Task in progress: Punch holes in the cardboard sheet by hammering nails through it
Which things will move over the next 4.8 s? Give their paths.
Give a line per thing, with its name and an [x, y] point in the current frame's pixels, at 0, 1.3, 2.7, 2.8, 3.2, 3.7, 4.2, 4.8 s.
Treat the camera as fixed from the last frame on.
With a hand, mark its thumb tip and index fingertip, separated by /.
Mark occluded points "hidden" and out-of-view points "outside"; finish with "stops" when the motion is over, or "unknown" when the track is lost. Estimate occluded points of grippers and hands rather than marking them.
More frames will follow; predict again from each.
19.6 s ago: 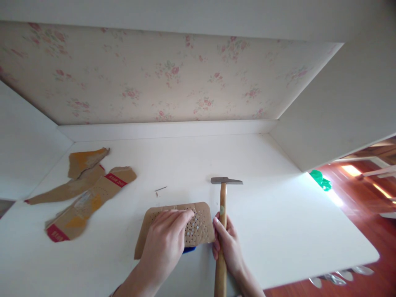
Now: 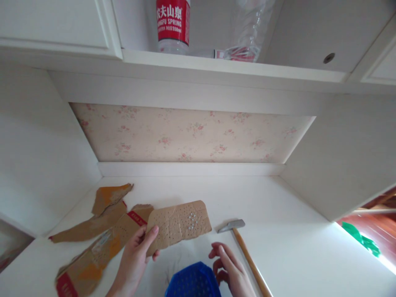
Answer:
perforated cardboard sheet: [179, 224] [188, 216] [177, 246] [176, 243] [183, 246] [195, 247] [199, 251] [193, 249]
left hand: [160, 228]/[159, 230] [174, 223]/[174, 226] [176, 229]/[179, 227] [174, 227]/[177, 225] [178, 233]/[181, 226] [184, 240]/[189, 233] [190, 248]/[193, 238] [181, 238]/[183, 231]
right hand: [219, 246]/[209, 248] [197, 223]/[199, 221] [189, 228]/[188, 224] [190, 228]/[189, 229] [190, 229]/[183, 235] [197, 224]/[192, 235] [195, 224]/[193, 233] [193, 227]/[184, 229]

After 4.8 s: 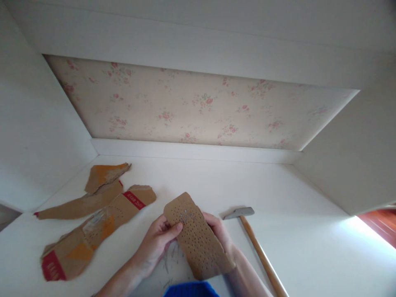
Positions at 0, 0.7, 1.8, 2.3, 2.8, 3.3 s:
perforated cardboard sheet: [196, 236] [196, 240] [176, 227] [175, 228] [179, 233] [185, 231]
left hand: [182, 223]/[184, 215] [183, 225]/[186, 214] [167, 208]/[173, 206] [161, 203]/[175, 205] [170, 215]/[168, 203] [168, 214]/[171, 213]
right hand: [197, 212]/[186, 213] [198, 214]/[199, 228] [190, 227]/[187, 217] [190, 228]/[185, 217] [193, 226]/[190, 216] [191, 218]/[189, 205]

